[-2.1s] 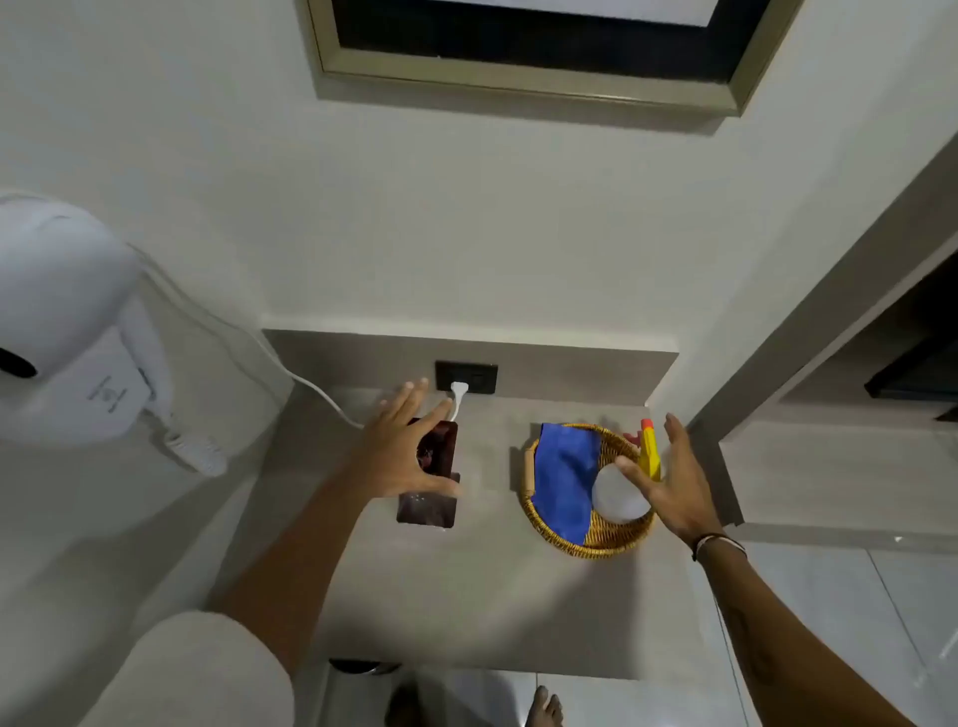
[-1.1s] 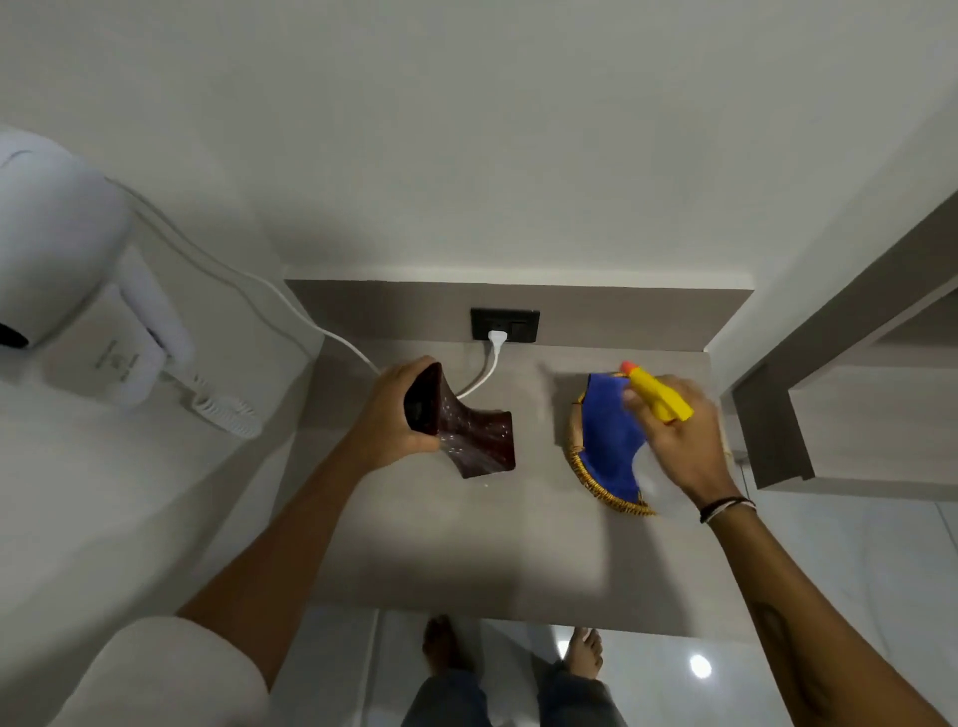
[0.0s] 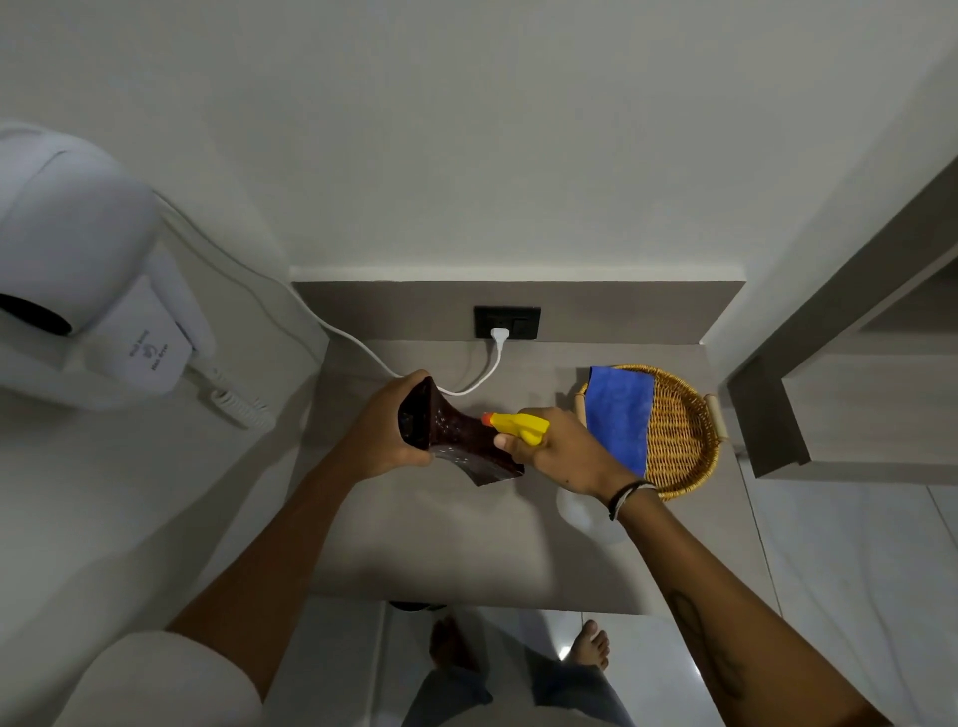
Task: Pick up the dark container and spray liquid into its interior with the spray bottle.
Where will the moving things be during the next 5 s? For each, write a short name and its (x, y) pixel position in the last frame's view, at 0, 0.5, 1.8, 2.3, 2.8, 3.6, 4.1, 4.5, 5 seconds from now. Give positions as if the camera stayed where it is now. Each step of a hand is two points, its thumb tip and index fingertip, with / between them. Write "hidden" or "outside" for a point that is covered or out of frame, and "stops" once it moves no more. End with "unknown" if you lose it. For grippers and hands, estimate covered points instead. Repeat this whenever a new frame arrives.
dark red vase-shaped container: (458, 433) (457, 434) (462, 430) (463, 430) (466, 425) (474, 436) (471, 436) (475, 435) (491, 429)
spray bottle with yellow trigger head: (566, 474) (572, 476) (559, 461) (573, 469) (580, 472) (591, 474) (583, 468) (584, 468) (605, 460)
left hand: (435, 462)/(437, 386) (433, 466)/(424, 385) (447, 457)/(424, 382) (445, 458)/(423, 372) (449, 454)/(438, 384) (498, 472)/(470, 380) (440, 468)/(443, 396) (447, 465)/(448, 404) (525, 437)/(464, 378)
right hand: (497, 435)/(486, 412) (497, 438)/(489, 416) (495, 435)/(507, 438) (507, 439)/(504, 431) (517, 435)/(513, 422) (533, 434)/(536, 432) (516, 437)/(519, 441) (517, 435)/(521, 433) (550, 418)/(557, 420)

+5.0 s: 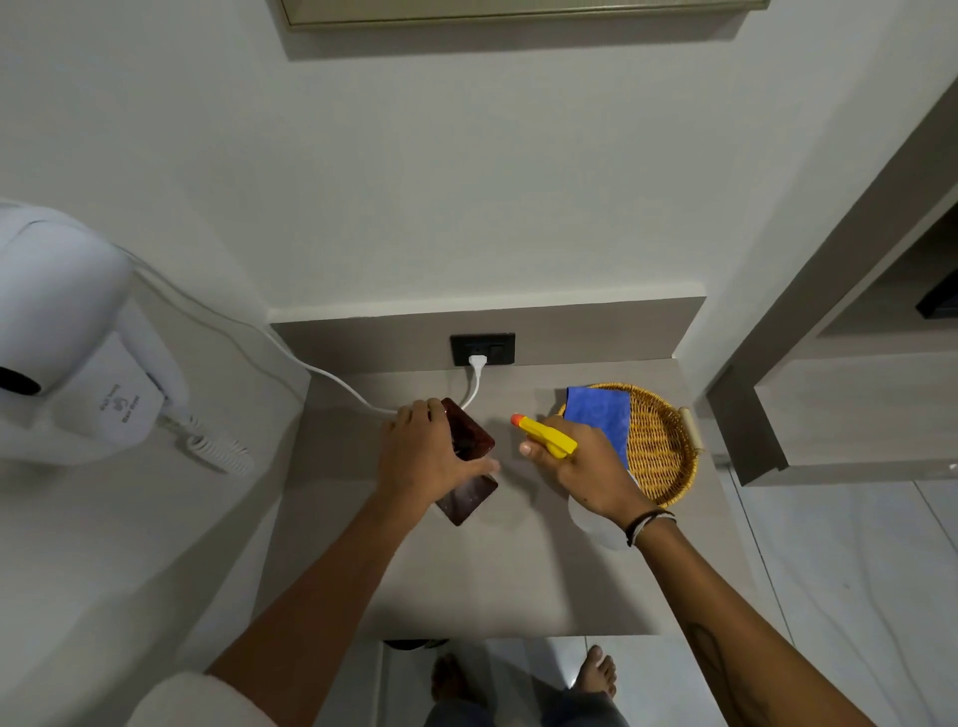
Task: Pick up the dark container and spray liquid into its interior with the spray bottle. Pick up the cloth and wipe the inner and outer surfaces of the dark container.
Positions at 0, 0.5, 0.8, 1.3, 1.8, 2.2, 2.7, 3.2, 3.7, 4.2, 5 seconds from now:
dark red vase-shaped container: (469, 456) (470, 474) (467, 464) (460, 466) (453, 464) (467, 458) (470, 453) (472, 447) (472, 447) (472, 447) (419, 456)
spray bottle with yellow trigger head: (581, 480) (582, 495) (571, 492) (564, 489) (641, 466) (659, 434) (668, 443) stops
blue cloth: (600, 418) (600, 418) (600, 418) (600, 418) (600, 418) (600, 418) (600, 418) (600, 418) (600, 418) (590, 410) (430, 442)
left hand: (501, 462)/(440, 407) (472, 505)/(479, 414) (460, 481)/(437, 403) (445, 491)/(428, 410) (450, 491)/(436, 407) (468, 493)/(452, 406) (482, 487)/(467, 403) (504, 471)/(464, 403) (503, 473)/(464, 401) (500, 472)/(464, 403) (430, 486)/(422, 412)
right hand: (522, 441)/(530, 443) (526, 459)/(527, 456) (511, 458)/(514, 456) (493, 462)/(496, 457) (613, 415)/(620, 398) (641, 397)/(660, 375) (664, 440)/(727, 401) (582, 438)/(590, 393) (570, 446)/(583, 405) (583, 448)/(596, 400) (448, 462)/(449, 417)

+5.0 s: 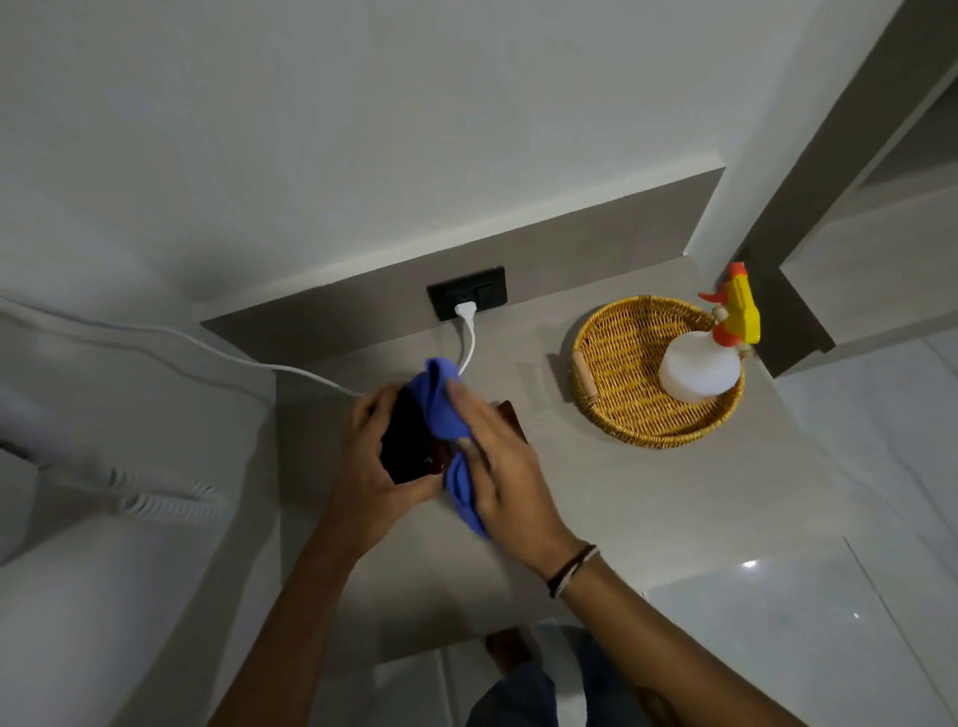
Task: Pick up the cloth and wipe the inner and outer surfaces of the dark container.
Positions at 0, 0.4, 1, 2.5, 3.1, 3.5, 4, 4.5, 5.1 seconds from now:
dark red vase-shaped container: (431, 441) (436, 448) (440, 447) (462, 448) (486, 444) (491, 441) (476, 444) stops
blue cloth: (449, 432) (497, 434) (442, 454) (442, 450) (431, 462) (407, 453) (554, 467) (542, 454) (416, 448)
left hand: (455, 476)/(422, 387) (431, 490)/(390, 395) (444, 487)/(403, 402) (454, 493)/(424, 412) (446, 501)/(412, 430) (451, 502)/(409, 436) (447, 434)/(410, 395) (480, 499)/(406, 387) (438, 497)/(414, 424)
right hand: (470, 441)/(457, 385) (522, 467)/(503, 409) (458, 473)/(448, 416) (471, 461)/(471, 420) (482, 502)/(455, 438) (439, 496)/(422, 442) (575, 444)/(560, 422) (561, 433)/(539, 423) (449, 498)/(440, 438)

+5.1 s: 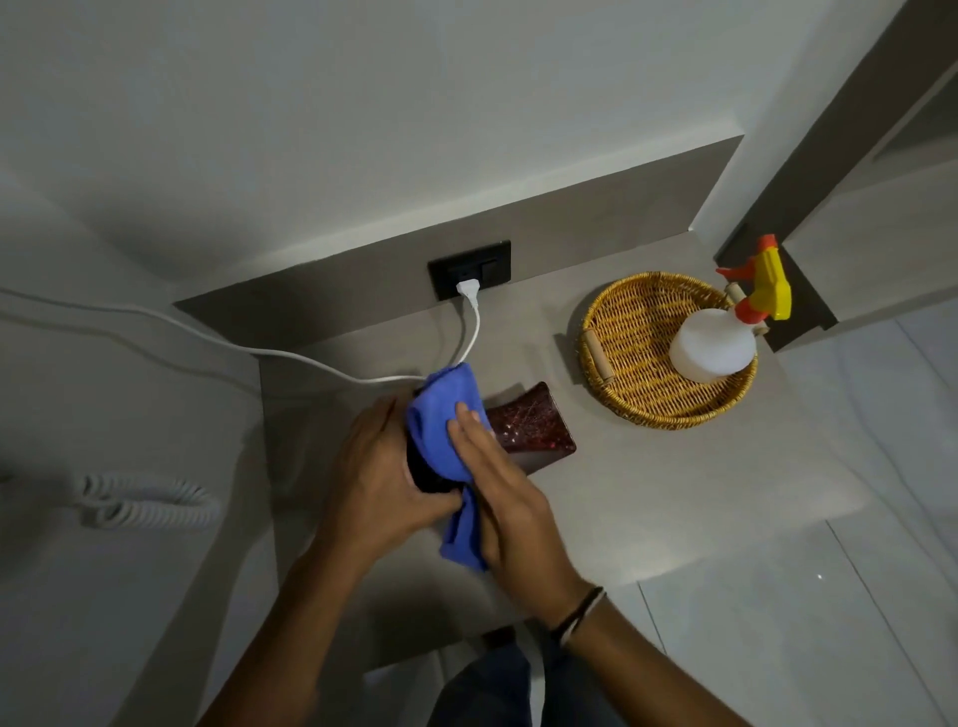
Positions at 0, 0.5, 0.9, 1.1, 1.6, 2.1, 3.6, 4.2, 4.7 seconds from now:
dark red vase-shaped container: (501, 429) (499, 431) (473, 438) (506, 432) (494, 425) (474, 417) (463, 425) (473, 427) (471, 438)
blue cloth: (451, 441) (451, 433) (480, 411) (454, 421) (573, 423) (562, 438) (483, 412) (527, 398) (520, 422)
left hand: (461, 490)/(429, 412) (457, 491)/(431, 415) (460, 498)/(423, 413) (465, 490)/(438, 413) (487, 471)/(442, 407) (462, 412)/(383, 360) (457, 484)/(431, 398) (467, 487)/(428, 390) (466, 481)/(442, 391)
right hand: (473, 491)/(463, 427) (484, 464)/(459, 408) (498, 449)/(483, 398) (472, 458)/(464, 408) (594, 409)/(583, 386) (575, 413)/(554, 400) (503, 441)/(487, 392) (554, 438)/(532, 388) (549, 453)/(529, 410)

